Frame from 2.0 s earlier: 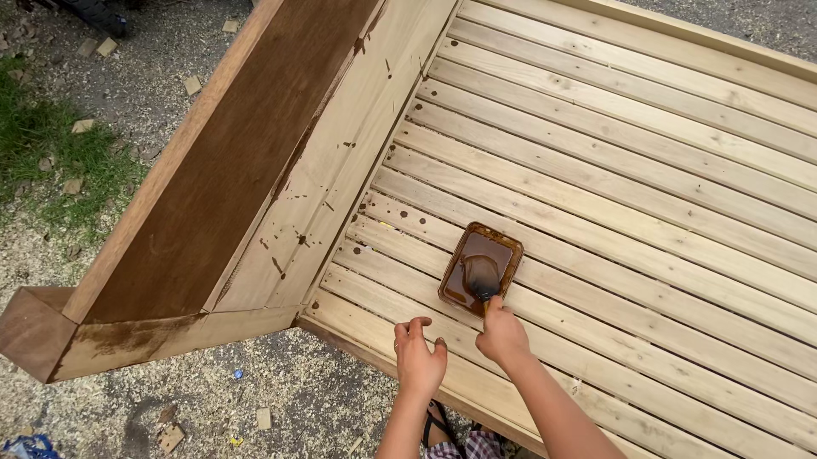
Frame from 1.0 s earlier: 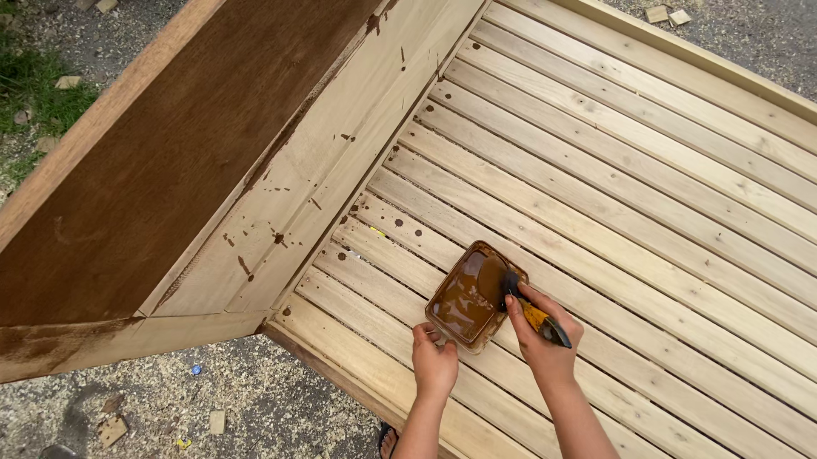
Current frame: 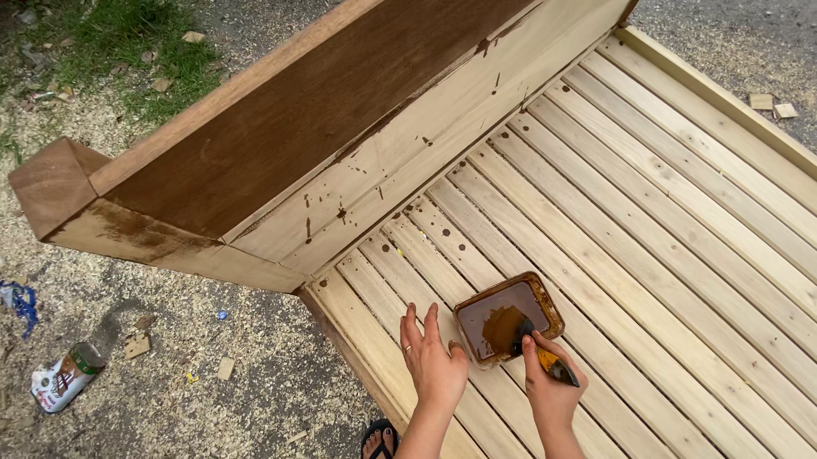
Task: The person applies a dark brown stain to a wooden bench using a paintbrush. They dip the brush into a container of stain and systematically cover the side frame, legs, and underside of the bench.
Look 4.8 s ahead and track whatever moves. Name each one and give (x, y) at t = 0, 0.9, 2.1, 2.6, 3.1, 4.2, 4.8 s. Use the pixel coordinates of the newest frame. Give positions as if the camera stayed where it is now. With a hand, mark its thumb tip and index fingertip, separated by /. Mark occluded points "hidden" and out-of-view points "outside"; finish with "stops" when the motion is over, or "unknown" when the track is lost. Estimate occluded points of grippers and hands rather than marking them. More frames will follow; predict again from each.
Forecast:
yellow-handled paintbrush: (530, 347) (417, 226) (415, 181) (304, 284) (435, 178) (299, 267) (220, 272)
left hand: (450, 350)/(432, 308) (346, 325)/(313, 289) (323, 322)/(290, 291) (295, 342)/(264, 318) (305, 338)/(280, 312) (180, 347)/(161, 311) (185, 351)/(171, 316)
right hand: (527, 336)/(533, 333) (430, 225)/(427, 216) (403, 175)/(428, 159) (297, 296)/(292, 269) (430, 179)/(443, 162) (315, 277)/(323, 262) (203, 269)/(222, 261)

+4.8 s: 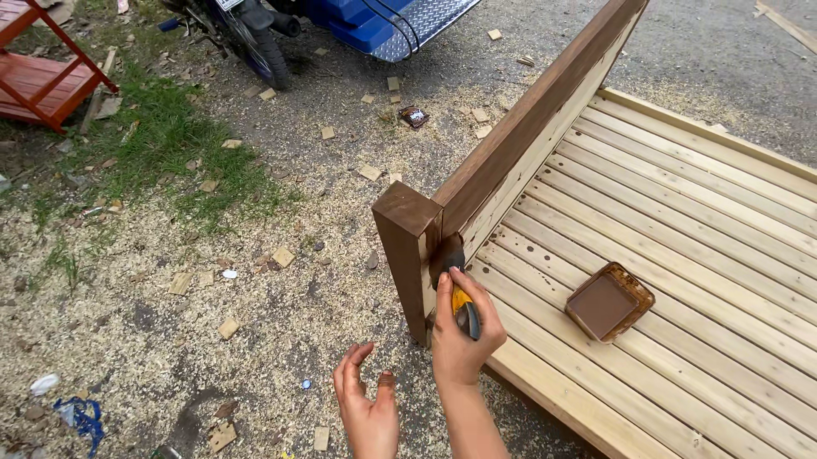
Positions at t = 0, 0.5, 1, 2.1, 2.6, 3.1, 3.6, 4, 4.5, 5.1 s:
yellow-handled paintbrush: (457, 283) (436, 287) (445, 280) (424, 310) (425, 319) (421, 321) (409, 330) (428, 316) (430, 310) (402, 319)
left hand: (388, 374)/(371, 347) (370, 379)/(353, 355) (362, 299)/(346, 277) (374, 298)/(375, 272) (371, 303)/(375, 274) (378, 313)/(378, 280) (376, 307)/(373, 271) (378, 311)/(372, 262) (379, 314)/(369, 264) (356, 315)/(361, 288)
right hand: (447, 283)/(453, 276) (421, 306)/(448, 282) (419, 288)/(438, 264) (404, 320)/(442, 307) (414, 332)/(436, 315) (399, 350)/(424, 329) (398, 345)/(423, 322) (414, 337)/(438, 314) (420, 344)/(437, 317) (384, 349)/(411, 329)

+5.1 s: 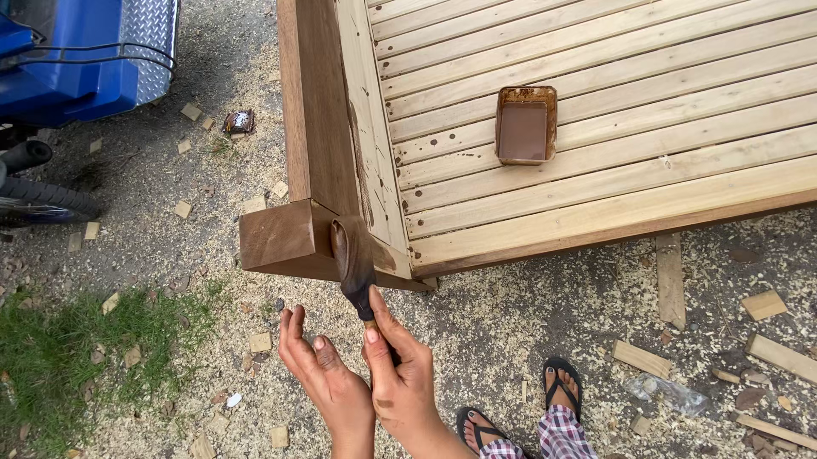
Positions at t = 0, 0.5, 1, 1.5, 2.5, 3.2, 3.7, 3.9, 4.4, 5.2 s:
yellow-handled paintbrush: (361, 296) (380, 309) (388, 284) (395, 286) (412, 298) (421, 286) (419, 296) (418, 310) (423, 297) (419, 294)
left hand: (313, 336)/(299, 309) (296, 343)/(290, 316) (300, 332)/(284, 307) (301, 337)/(292, 311) (328, 345)/(322, 321) (334, 357)/(325, 333) (340, 354)/(332, 333) (348, 352)/(341, 330) stops
right hand: (369, 335)/(376, 295) (383, 342)/(389, 308) (394, 312)/(396, 280) (398, 306)/(403, 280) (413, 319)/(416, 299) (422, 288)/(413, 298) (425, 305)/(409, 320) (427, 316)/(407, 330) (431, 309)/(410, 322) (423, 296)/(407, 314)

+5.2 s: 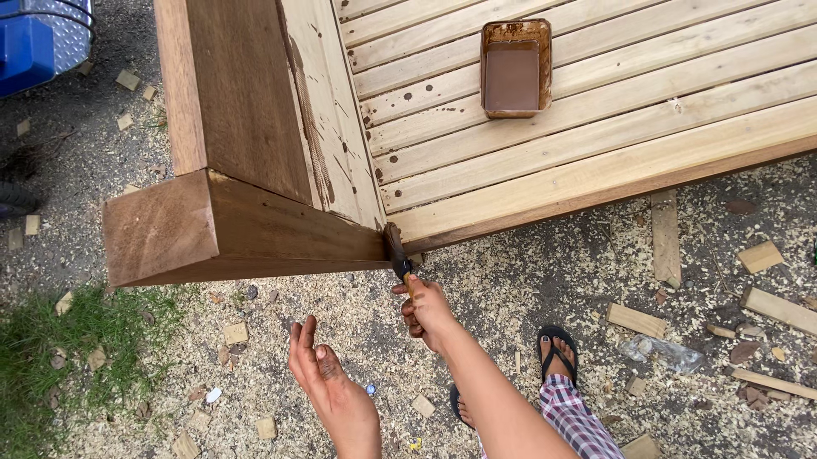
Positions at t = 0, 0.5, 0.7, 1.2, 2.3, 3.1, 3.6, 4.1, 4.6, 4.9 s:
yellow-handled paintbrush: (402, 268) (397, 275) (391, 269) (391, 261) (388, 259) (391, 264) (395, 279) (404, 281) (364, 268) (396, 270)
left hand: (314, 349)/(311, 320) (292, 347)/(290, 317) (293, 350)/(290, 322) (304, 344)/(299, 318) (310, 339)/(300, 312) (280, 356)/(267, 333) (290, 361)/(276, 339) (340, 386)/(327, 368) (353, 409)/(335, 389) (369, 406)/(354, 390)
right hand: (407, 270)/(390, 291) (405, 287)/(390, 303) (398, 282)/(386, 300) (401, 276)/(390, 296) (401, 273)/(392, 296) (395, 272)/(385, 290) (395, 291)/(384, 311) (411, 287)/(402, 305) (403, 270)/(373, 311) (411, 267)/(395, 289)

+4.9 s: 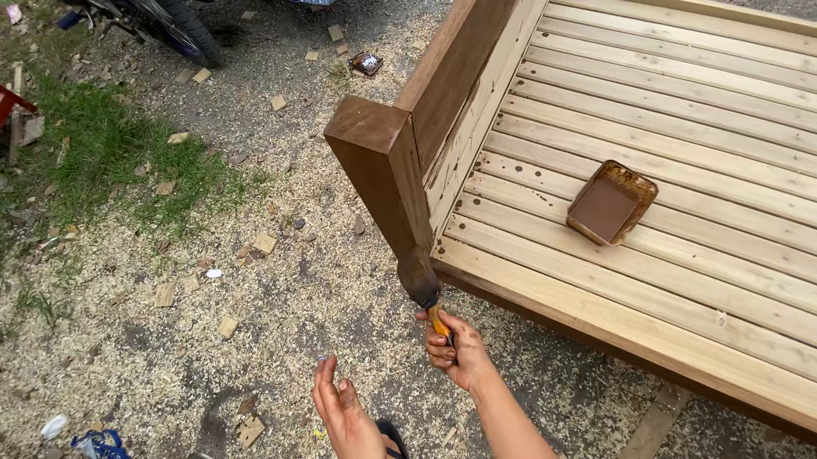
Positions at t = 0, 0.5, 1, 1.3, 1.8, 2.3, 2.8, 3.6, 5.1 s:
yellow-handled paintbrush: (428, 301) (434, 289) (477, 227) (476, 227) (450, 256) (432, 290) (413, 349) (441, 318) (433, 300)
left hand: (337, 379)/(332, 360) (335, 368)/(335, 348) (347, 338)/(350, 319) (341, 332)/(345, 313) (332, 314)/(337, 295) (345, 338)/(341, 323) (368, 377)/(362, 361) (368, 280)/(357, 264) (386, 298)/(364, 275)
right hand: (440, 306)/(416, 313) (438, 286)/(416, 292) (506, 239)/(439, 243) (484, 250)/(457, 255) (449, 284)/(430, 291) (431, 306)/(420, 321) (419, 357)/(412, 374) (442, 323)/(435, 331) (426, 315)/(420, 318)

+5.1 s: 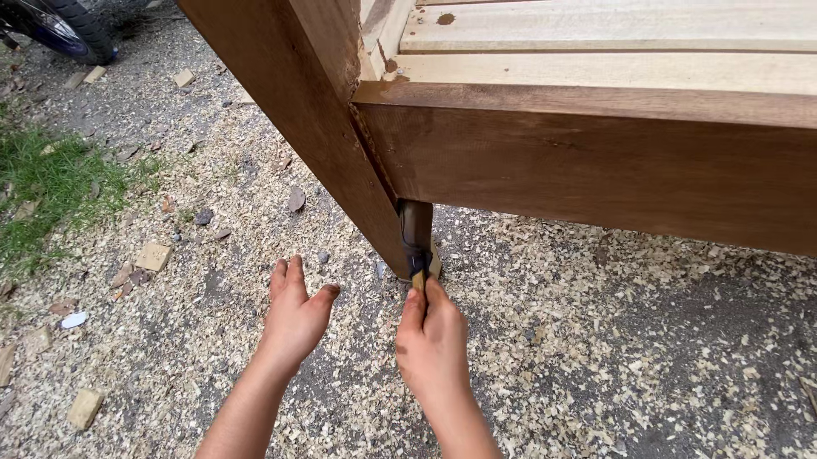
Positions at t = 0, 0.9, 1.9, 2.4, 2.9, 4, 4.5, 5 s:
yellow-handled paintbrush: (417, 259) (445, 282) (431, 264) (425, 279) (445, 283) (446, 287) (439, 283) (441, 244)
left hand: (335, 285)/(291, 253) (341, 293)/(302, 258) (362, 284)/(317, 248) (357, 281)/(311, 246) (354, 275)/(308, 241) (365, 275)/(324, 241) (368, 274)/(331, 238) (369, 272)/(338, 238)
right hand: (408, 292)/(399, 303) (434, 310)/(435, 322) (424, 302)/(419, 300) (412, 315)/(407, 313) (440, 311)/(436, 317) (433, 310)/(427, 316) (429, 317)/(425, 327) (435, 284)/(430, 282)

